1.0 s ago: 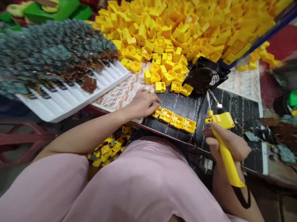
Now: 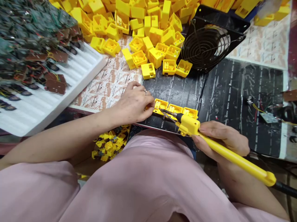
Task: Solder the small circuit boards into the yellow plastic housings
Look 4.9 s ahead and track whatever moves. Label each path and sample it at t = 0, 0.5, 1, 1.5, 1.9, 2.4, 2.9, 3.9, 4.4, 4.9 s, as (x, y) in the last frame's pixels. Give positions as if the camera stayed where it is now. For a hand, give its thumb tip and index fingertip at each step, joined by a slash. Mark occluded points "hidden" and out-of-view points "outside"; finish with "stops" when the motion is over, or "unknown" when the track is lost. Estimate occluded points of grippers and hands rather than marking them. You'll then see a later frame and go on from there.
yellow soldering gun: (204, 136) (198, 134) (209, 130) (220, 125) (189, 108) (186, 109) (182, 110) (233, 124) (243, 145) (218, 142)
yellow plastic housing: hidden hidden hidden (149, 104) (138, 103) (124, 101) stops
yellow plastic housing: (161, 107) (161, 107) (161, 107) (161, 107) (156, 111) (132, 112) (132, 112) (161, 113) hidden hidden
small wired circuit board: hidden hidden hidden hidden (54, 84) (56, 81) (149, 99) (154, 114) hidden hidden
left hand: (151, 105)/(148, 110) (152, 105)/(146, 109) (151, 105)/(146, 109) (154, 106)/(155, 101) (159, 115)/(169, 100) (48, 73)/(52, 79) (155, 86)/(147, 91) (172, 106)/(170, 107) (162, 106)/(161, 108) (163, 101)/(161, 102)
right hand: (190, 134)/(197, 134) (183, 133)/(192, 137) unknown

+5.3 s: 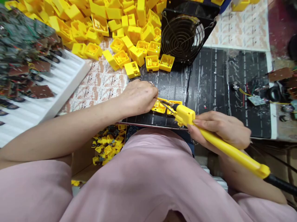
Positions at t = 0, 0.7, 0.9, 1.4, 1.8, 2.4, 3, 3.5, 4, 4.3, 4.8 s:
yellow soldering gun: (202, 129) (210, 126) (208, 132) (199, 131) (212, 130) (196, 113) (186, 104) (188, 101) (178, 92) (179, 86) (211, 115)
yellow plastic housing: hidden (147, 98) hidden hidden hidden hidden hidden (131, 102) (131, 102) hidden hidden
yellow plastic housing: (160, 106) (160, 106) (160, 106) (160, 106) (160, 106) (160, 106) (163, 108) (148, 106) (148, 106) (148, 106) (152, 109)
yellow plastic housing: (174, 107) (174, 107) (174, 107) (174, 107) (174, 107) (174, 107) (174, 109) (164, 108) stops
small wired circuit board: hidden (147, 109) hidden hidden hidden hidden hidden (131, 106) (131, 106) hidden hidden
small wired circuit board: hidden hidden hidden hidden hidden hidden hidden hidden (100, 72) (148, 94) hidden
left hand: (153, 98)/(150, 99) (152, 99)/(152, 101) (151, 102)/(148, 106) (151, 106)/(146, 108) (150, 105)/(146, 107) (150, 105)/(146, 107) (161, 114)/(167, 104) (43, 55)/(48, 61) (89, 30)/(102, 53) (158, 73)/(149, 81) (151, 103)/(153, 105)
right hand: (184, 124)/(193, 131) (197, 121)/(208, 106) (195, 128)/(200, 128) (184, 130)/(192, 133) (198, 128)/(198, 131) unknown

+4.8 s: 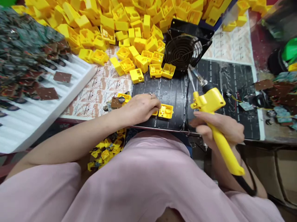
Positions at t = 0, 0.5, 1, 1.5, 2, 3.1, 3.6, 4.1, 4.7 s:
yellow soldering gun: (212, 117) (221, 133) (206, 138) (215, 137) (220, 128) (208, 133) (215, 130) (196, 119) (175, 107)
left hand: (154, 107)/(155, 109) (157, 109)/(153, 111) (158, 110)/(152, 113) (160, 109)/(154, 113) (155, 108)/(154, 110) (158, 105)/(155, 109) (158, 105)/(155, 108) (142, 97)/(142, 100) (138, 110)/(139, 113)
right hand: (194, 126)/(195, 112) (210, 128)/(216, 115) (191, 135)/(198, 138) (202, 137)/(202, 139) (207, 124)/(224, 106) (191, 130)/(199, 133) (201, 127)/(206, 127) unknown

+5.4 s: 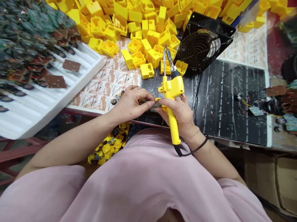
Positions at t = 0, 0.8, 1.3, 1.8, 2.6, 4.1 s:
yellow soldering gun: (172, 100) (172, 102) (195, 115) (224, 131) (207, 134) (236, 128)
left hand: (153, 102)/(151, 105) (154, 103)/(154, 106) (152, 104)/(154, 108) (155, 103)/(154, 107) (157, 102)/(152, 107) (154, 105)/(157, 101)
right hand: (157, 106)/(156, 102) (164, 106)/(158, 105) unknown

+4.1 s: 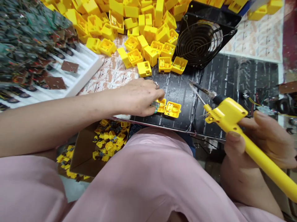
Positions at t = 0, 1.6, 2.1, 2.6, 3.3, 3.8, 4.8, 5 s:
yellow soldering gun: (237, 131) (270, 120) (203, 109) (213, 107) (195, 111) (185, 108) (167, 101) (165, 102)
yellow plastic housing: (179, 65) (178, 66) (176, 113) (176, 113) (180, 117) hidden hidden hidden
yellow plastic housing: (165, 64) (166, 55) (166, 96) (166, 110) (164, 110) (169, 110) (165, 113) (166, 113)
yellow plastic housing: hidden hidden (151, 100) (149, 98) (147, 96) (148, 102) (153, 109) (153, 109)
yellow plastic housing: hidden hidden hidden (130, 95) (130, 95) (128, 92) (134, 106) (127, 108)
left hand: (150, 105)/(155, 101) (170, 76)/(173, 66) (149, 105)/(154, 92) (160, 109)/(170, 112) (160, 126)/(167, 127) (143, 105)/(148, 99) (131, 103)/(142, 99) (126, 111)/(138, 103)
right hand: (214, 131)/(250, 118) (249, 121)/(283, 109) (178, 121)/(182, 111) (180, 120)/(188, 109) (177, 123)/(178, 112) (168, 119)/(166, 110) (154, 117)/(151, 104) (157, 115)/(151, 106)

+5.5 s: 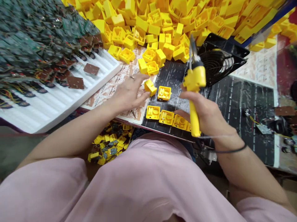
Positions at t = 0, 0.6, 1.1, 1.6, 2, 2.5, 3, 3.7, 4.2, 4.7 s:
yellow soldering gun: (194, 91) (198, 95) (197, 93) (190, 93) (184, 92) (172, 84) (207, 99) (202, 112) (195, 112) (185, 112)
yellow plastic housing: (164, 93) (187, 104) (187, 103) hidden hidden hidden (197, 110) (198, 112) (199, 112) hidden
yellow plastic housing: (150, 88) (173, 101) (173, 103) (179, 102) (177, 103) (182, 105) (186, 108) (186, 108) (186, 108) hidden
yellow plastic housing: (153, 68) (153, 68) (155, 68) (165, 102) (163, 104) (167, 97) (173, 104) (173, 104) (173, 104) hidden
yellow plastic housing: (142, 66) (142, 66) (142, 72) (141, 78) (140, 82) (146, 79) (159, 102) (161, 101) (163, 101) hidden
small wired circuit board: hidden hidden hidden hidden (90, 70) (90, 70) (90, 70) (90, 70) (86, 67) (153, 105)
left hand: (148, 92)/(147, 79) (165, 98)/(178, 100) (160, 77)/(161, 71) (165, 104)/(171, 93) (141, 84)/(147, 74) (151, 81)/(147, 70) (164, 109)/(168, 94) (177, 128)/(186, 107) (88, 63)/(92, 66) (158, 98)/(158, 106)
right hand: (171, 110)/(171, 98) (186, 108)/(185, 99) (181, 109)/(181, 98) (178, 108)/(177, 98) (168, 107)/(169, 95) (166, 102)/(161, 89) (189, 116)/(191, 104) (186, 127)/(188, 110) unknown

